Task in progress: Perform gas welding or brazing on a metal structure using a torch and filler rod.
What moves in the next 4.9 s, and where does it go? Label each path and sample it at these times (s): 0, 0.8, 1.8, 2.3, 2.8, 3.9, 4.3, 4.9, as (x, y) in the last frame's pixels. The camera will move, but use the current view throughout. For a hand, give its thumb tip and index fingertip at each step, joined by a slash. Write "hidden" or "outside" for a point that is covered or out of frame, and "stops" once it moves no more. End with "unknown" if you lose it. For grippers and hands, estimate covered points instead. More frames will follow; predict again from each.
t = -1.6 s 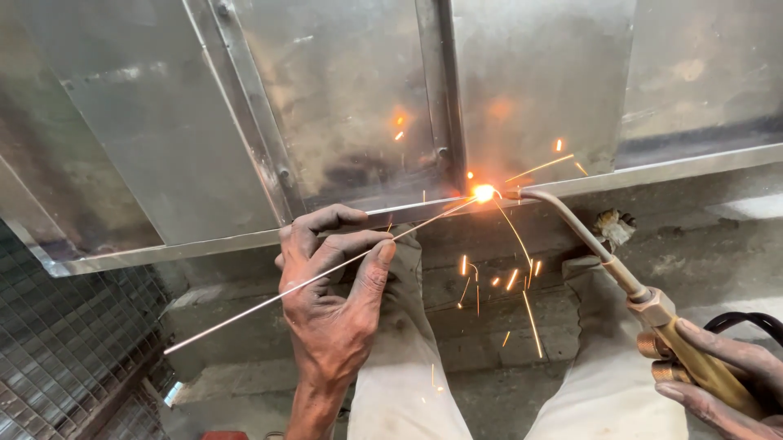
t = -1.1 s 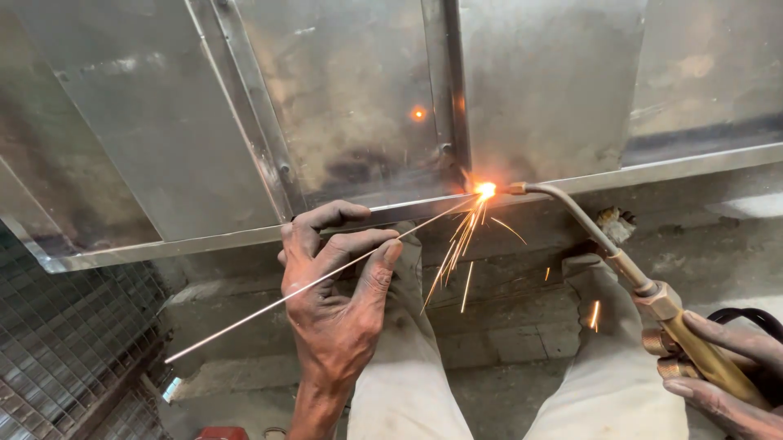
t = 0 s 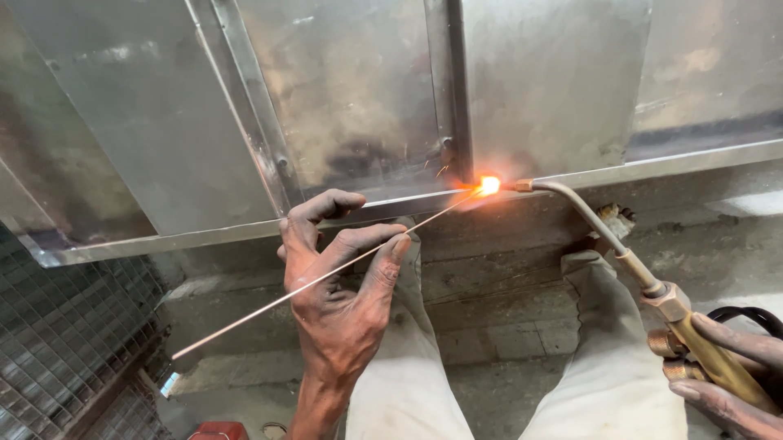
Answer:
right hand: (697, 386)/(691, 331) (711, 346)/(681, 347) (692, 386)/(704, 317) (692, 387)/(698, 318) (697, 389)/(705, 321) (690, 385)/(704, 317) (689, 391)/(701, 321) (699, 391)/(702, 323)

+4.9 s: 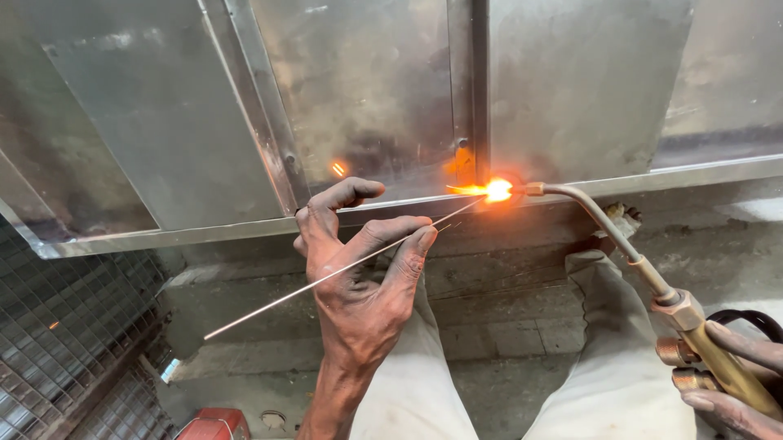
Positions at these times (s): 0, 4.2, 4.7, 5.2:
thin metal filler rod: (341, 270) (337, 283) (475, 293) (454, 335)
left hand: (436, 241)/(423, 223) (432, 232)/(422, 211) (433, 347)/(436, 315) (452, 341)/(431, 327)

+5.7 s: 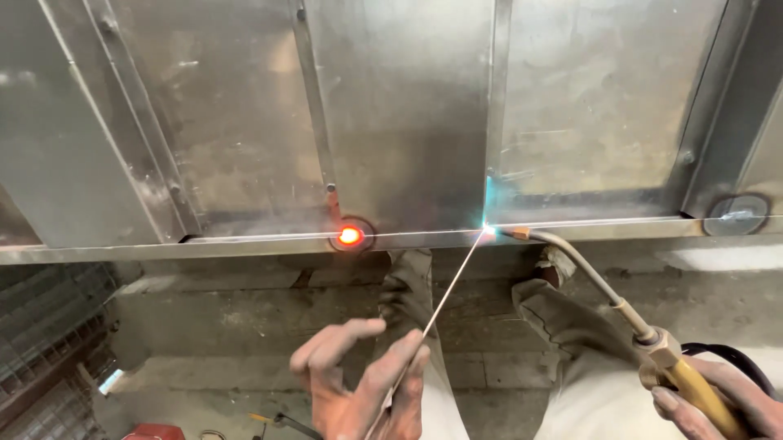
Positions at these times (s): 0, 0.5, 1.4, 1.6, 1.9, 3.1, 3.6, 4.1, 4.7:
brass gas welding torch: (641, 326) (641, 321) (647, 324) (647, 325) (649, 325) (650, 330) (651, 329) (660, 337) (658, 334)
thin metal filler rod: (427, 330) (430, 313) (423, 321) (421, 322) (422, 323) (411, 322) (406, 322) stops
left hand: (425, 354)/(415, 337) (423, 353)/(415, 334) (423, 348)/(410, 332) (423, 351)/(408, 331) (421, 351)/(407, 330) (418, 334)/(406, 315) (420, 330)/(405, 311) stops
right hand: (669, 392)/(671, 364) (663, 381)/(665, 352) (670, 387)/(672, 356) (671, 389)/(672, 357) (670, 389)/(670, 360) (675, 395)/(667, 359) (672, 395)/(673, 359) (659, 410)/(674, 380) (657, 403)/(672, 379)

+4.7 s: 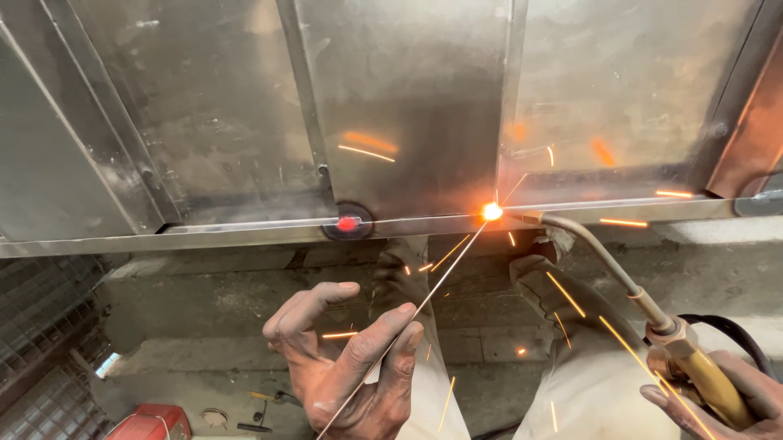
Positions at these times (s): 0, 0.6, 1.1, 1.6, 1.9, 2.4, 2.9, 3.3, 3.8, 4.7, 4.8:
brass gas welding torch: (657, 318) (663, 318) (660, 323) (663, 319) (661, 326) (664, 327) (671, 326) (667, 324) (660, 329) stops
right hand: (655, 387)/(670, 362) (658, 390)/(675, 365) (657, 391)/(678, 367) (660, 394)/(676, 370) (658, 396)/(678, 377) (663, 402)/(681, 381) (667, 403)/(688, 382) (665, 398)/(680, 373) (663, 400)/(676, 376) (657, 392)/(672, 368) (662, 399)/(673, 371)

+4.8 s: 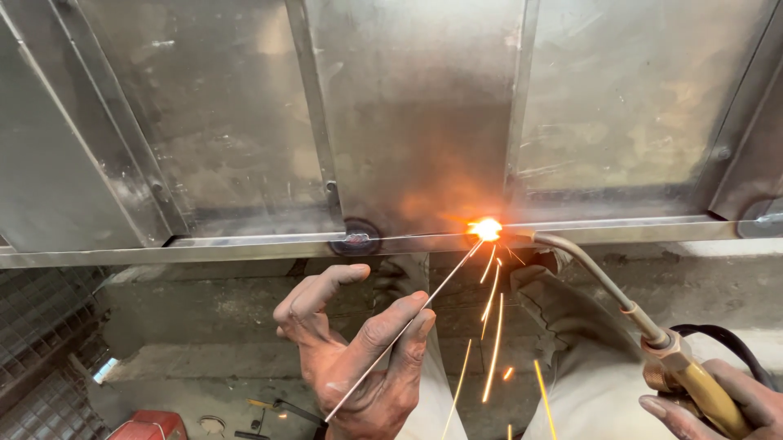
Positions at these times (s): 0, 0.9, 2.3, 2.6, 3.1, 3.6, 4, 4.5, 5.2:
right hand: (655, 399)/(666, 371) (657, 393)/(667, 347) (660, 403)/(661, 358) (658, 405)/(664, 365) (651, 402)/(661, 365) (655, 399)/(667, 369) (658, 399)/(662, 354) (653, 402)/(663, 369) (660, 403)/(661, 359)

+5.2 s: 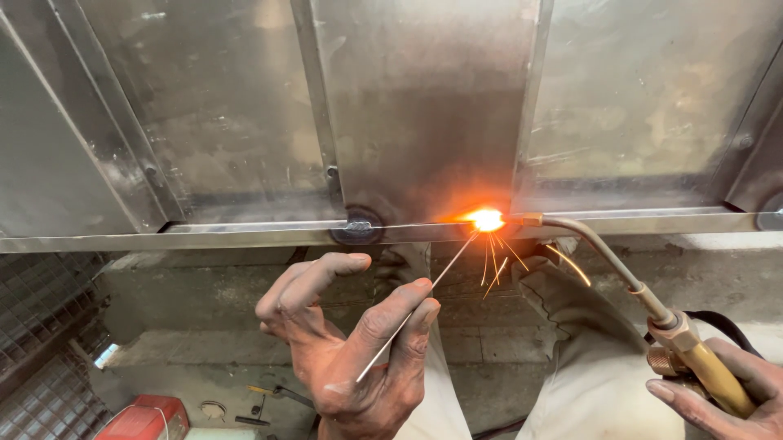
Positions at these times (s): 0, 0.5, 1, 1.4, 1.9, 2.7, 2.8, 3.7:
thin metal filler rod: (416, 308) (416, 310) (416, 308) (420, 304) (424, 302) (457, 309) (460, 310) (477, 272)
left hand: (440, 307)/(420, 281) (438, 306)/(423, 283) (439, 308)/(418, 288) (439, 306)/(421, 288) (445, 305)/(426, 281) (473, 315)/(465, 298) (477, 312)/(472, 296) (462, 303)/(479, 299)
right hand: (659, 390)/(660, 347) (657, 389)/(665, 353) (649, 385)/(667, 361) (659, 390)/(668, 357) (661, 391)/(663, 351) (659, 400)/(666, 365) (653, 394)/(663, 365) (653, 394)/(667, 360)

